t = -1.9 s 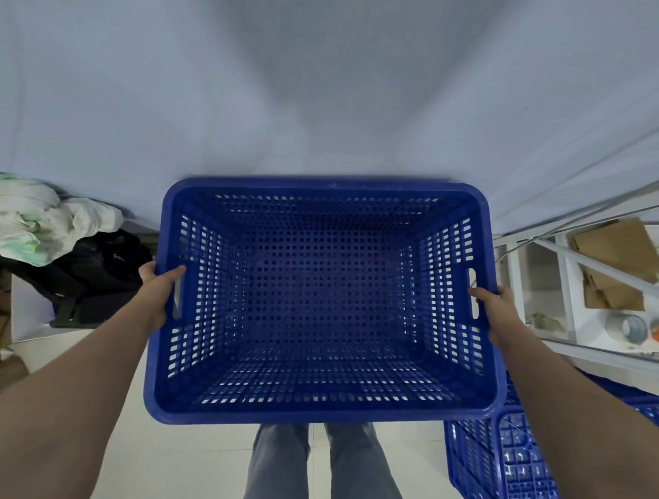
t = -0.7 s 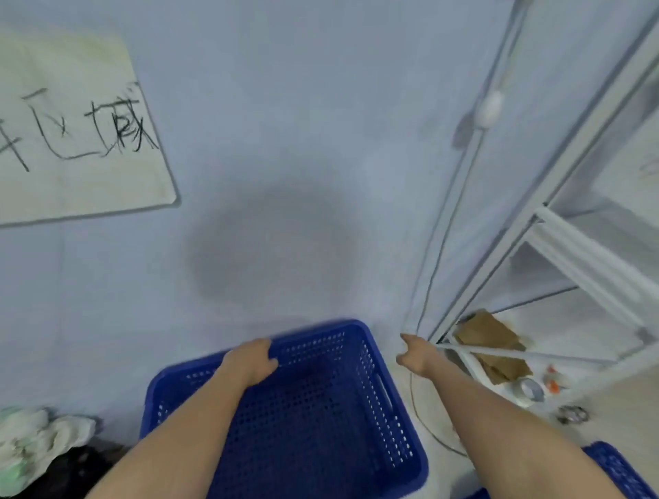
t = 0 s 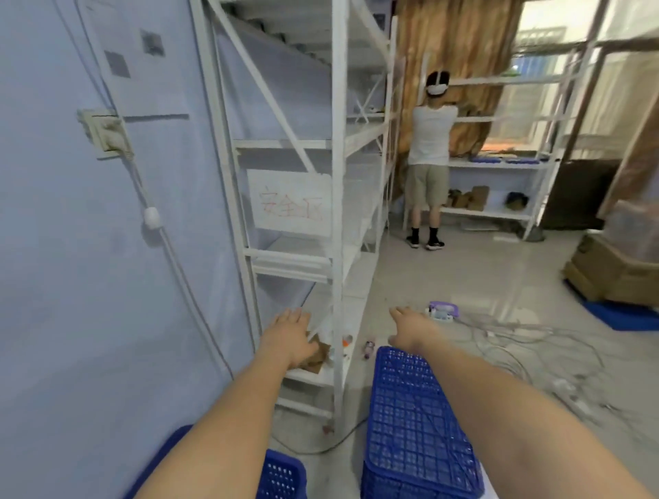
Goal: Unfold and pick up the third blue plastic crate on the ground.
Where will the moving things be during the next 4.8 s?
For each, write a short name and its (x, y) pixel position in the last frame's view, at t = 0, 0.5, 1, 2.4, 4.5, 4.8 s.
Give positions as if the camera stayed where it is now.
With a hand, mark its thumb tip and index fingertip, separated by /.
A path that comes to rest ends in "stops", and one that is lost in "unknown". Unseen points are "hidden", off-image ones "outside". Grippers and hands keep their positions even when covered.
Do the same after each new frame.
blue perforated plastic crate: (420, 427) (420, 427) (420, 427) (419, 405) (462, 399) (448, 404)
left hand: (318, 339)/(308, 304) (467, 345)/(448, 311) (456, 312)/(441, 289) (420, 427)/(407, 416) (458, 397)/(450, 401) (417, 409)/(415, 402)
right hand: (389, 337)/(392, 309) (533, 346)/(534, 318) (518, 324)/(519, 305) (471, 430)/(476, 433) (445, 390)/(450, 388) (448, 385)/(445, 386)

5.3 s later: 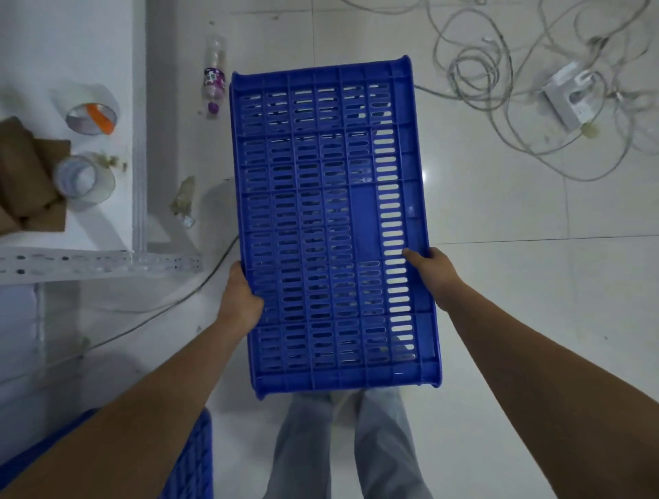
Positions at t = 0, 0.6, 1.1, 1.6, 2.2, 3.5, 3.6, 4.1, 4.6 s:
blue perforated plastic crate: (335, 228) (339, 238) (381, 227) (398, 216) (359, 232) (377, 228) (381, 227) (387, 252) (358, 250)
left hand: (262, 290)/(258, 269) (281, 276)/(239, 253) (343, 274)/(312, 255) (362, 237)/(343, 238) (287, 248)/(283, 244) (309, 266)/(305, 257) (318, 266)/(314, 261) (346, 316)/(349, 319) (345, 337)/(354, 344)
right hand: (403, 247)/(413, 252) (401, 258)/(401, 253) (427, 261)/(432, 258) (398, 239)/(410, 255) (281, 285)/(286, 273) (360, 342)/(353, 313) (373, 341)/(366, 316) (435, 354)/(420, 342) (444, 342)/(420, 316)

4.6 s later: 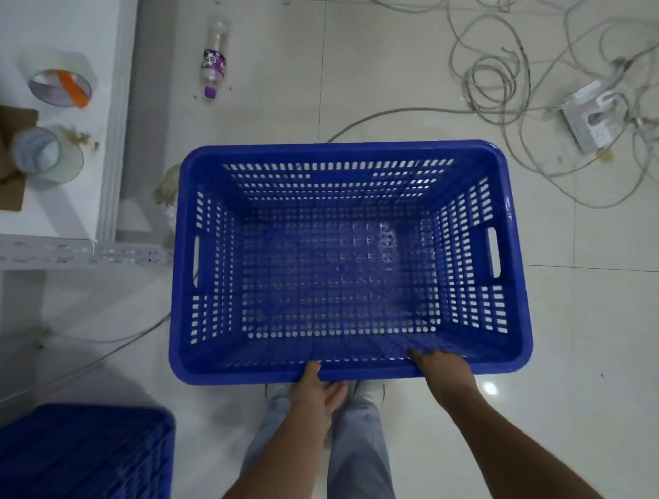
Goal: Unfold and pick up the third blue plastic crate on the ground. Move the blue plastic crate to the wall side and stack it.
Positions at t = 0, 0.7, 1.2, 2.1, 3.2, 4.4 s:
blue perforated plastic crate: (348, 262) (329, 267) (325, 271) (324, 314) hidden hidden
left hand: (323, 359)/(332, 367) (288, 376)/(295, 392) (195, 277)/(162, 278) outside unknown
right hand: (433, 374)/(409, 341) (405, 385)/(387, 361) (480, 268)/(486, 254) outside unknown

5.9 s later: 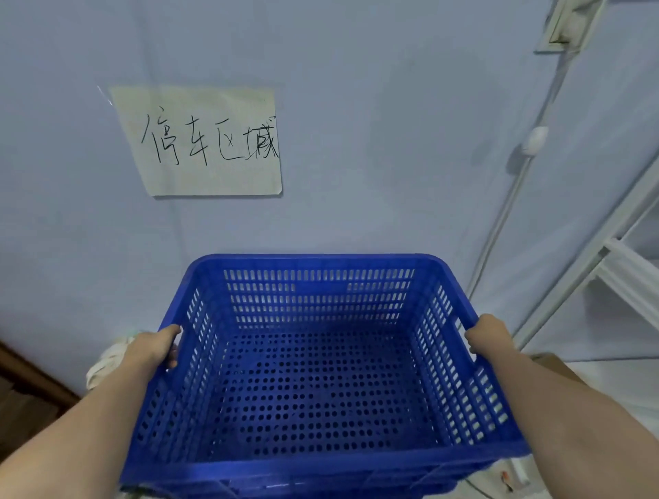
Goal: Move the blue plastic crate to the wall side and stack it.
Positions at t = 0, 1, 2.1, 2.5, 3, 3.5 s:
blue perforated plastic crate: (324, 370) (313, 364) (317, 360) stops
left hand: (178, 331)/(172, 349) (186, 321)/(178, 341) (191, 327)/(181, 341) (192, 318)/(182, 339) stops
right hand: (473, 335)/(473, 338) (454, 333)/(461, 333) (456, 331)/(463, 326) (451, 324)/(457, 323) stops

